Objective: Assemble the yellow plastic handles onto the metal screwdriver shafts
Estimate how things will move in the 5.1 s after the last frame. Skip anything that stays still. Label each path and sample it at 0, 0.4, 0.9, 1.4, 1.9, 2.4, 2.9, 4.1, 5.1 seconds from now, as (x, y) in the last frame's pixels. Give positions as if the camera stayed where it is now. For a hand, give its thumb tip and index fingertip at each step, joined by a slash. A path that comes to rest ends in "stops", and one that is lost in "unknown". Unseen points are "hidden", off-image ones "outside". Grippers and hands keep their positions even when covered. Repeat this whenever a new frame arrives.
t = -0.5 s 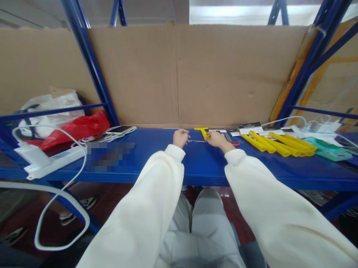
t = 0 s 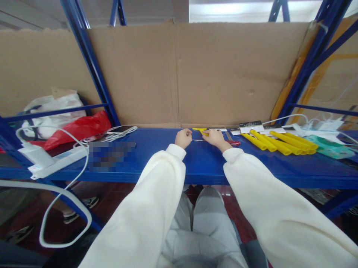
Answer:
yellow plastic scraper handle: (202, 132) (194, 134) (191, 139) (194, 136) (201, 134) (197, 135) (193, 141) stops
left hand: (188, 135)/(193, 134) (189, 132)/(187, 131) (192, 132)/(195, 133) (190, 134)/(193, 133) (193, 132)/(195, 135) (192, 140)/(192, 139) (196, 144)/(196, 140) stops
right hand: (203, 135)/(202, 132) (196, 135)/(194, 132) (192, 139)/(188, 138) (209, 128)/(206, 126) (213, 128)/(214, 126) (204, 133)/(206, 134) (202, 141)/(203, 143) (231, 137)/(233, 136) (227, 138)/(232, 136)

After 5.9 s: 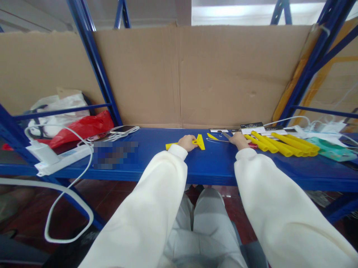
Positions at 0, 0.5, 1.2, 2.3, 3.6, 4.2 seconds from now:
metal scraper blade: (227, 136) (226, 131) (204, 135) stops
right hand: (226, 136)/(231, 136) (228, 134)/(229, 133) (206, 145)/(210, 145) (203, 143)/(208, 145) (198, 143)/(203, 142) (199, 141)/(204, 141)

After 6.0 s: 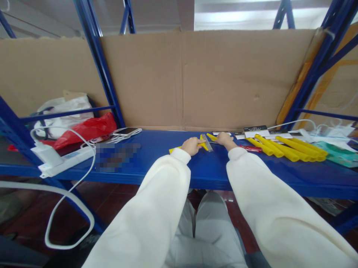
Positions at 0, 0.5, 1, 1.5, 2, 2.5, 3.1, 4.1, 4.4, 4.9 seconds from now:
small yellow clamp plate: (213, 138) (217, 131) (216, 134) (214, 130) (205, 139) (205, 141) (205, 144) stops
right hand: (213, 139)/(217, 137) (220, 129)/(217, 126) (212, 131)/(214, 127) (209, 130)/(212, 129) (203, 137)/(209, 139) (202, 140)/(207, 142) (204, 142)/(207, 140) unknown

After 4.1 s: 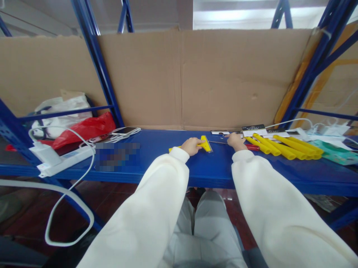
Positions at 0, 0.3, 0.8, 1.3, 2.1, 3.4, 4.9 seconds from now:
small yellow clamp plate: (206, 144) (206, 144) (207, 144) (207, 145) (208, 146) (206, 142) (199, 131)
metal scraper blade: (210, 146) (210, 146) (211, 146) (211, 148) hidden hidden (193, 123)
left hand: (200, 147)/(205, 141) (200, 148)/(205, 142) (201, 148)/(205, 142) (201, 149)/(206, 144) (202, 148)/(207, 144) (199, 145)/(204, 138) (200, 138)/(200, 137)

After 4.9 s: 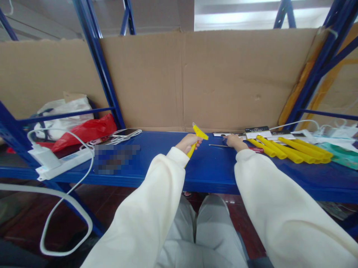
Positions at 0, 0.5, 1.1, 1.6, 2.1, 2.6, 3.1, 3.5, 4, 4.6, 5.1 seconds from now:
right hand: (226, 140)/(222, 137) (228, 141)/(223, 137) (228, 140)/(227, 139) (221, 137)/(220, 138) (203, 140)/(205, 140) (202, 138)/(206, 139) (202, 138)/(206, 139) (202, 138)/(205, 136) (202, 138)/(205, 138) (202, 140)/(206, 139) (203, 135)/(206, 136)

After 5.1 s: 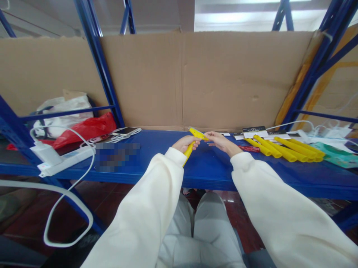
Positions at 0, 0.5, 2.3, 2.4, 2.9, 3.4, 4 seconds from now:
yellow plastic scraper handle: (192, 144) (179, 143) hidden (185, 143) stops
small yellow clamp plate: (198, 134) (182, 136) hidden (187, 135) stops
red-handled screwdriver: (242, 148) (237, 146) (222, 144) stops
left hand: (203, 141)/(201, 139) (184, 142)/(185, 140) unknown
right hand: (201, 135)/(204, 135) (233, 147)/(235, 145) (220, 146)/(220, 145) (220, 146)/(220, 146) (221, 147)/(222, 146) (221, 146)/(221, 147) (220, 145)/(218, 146)

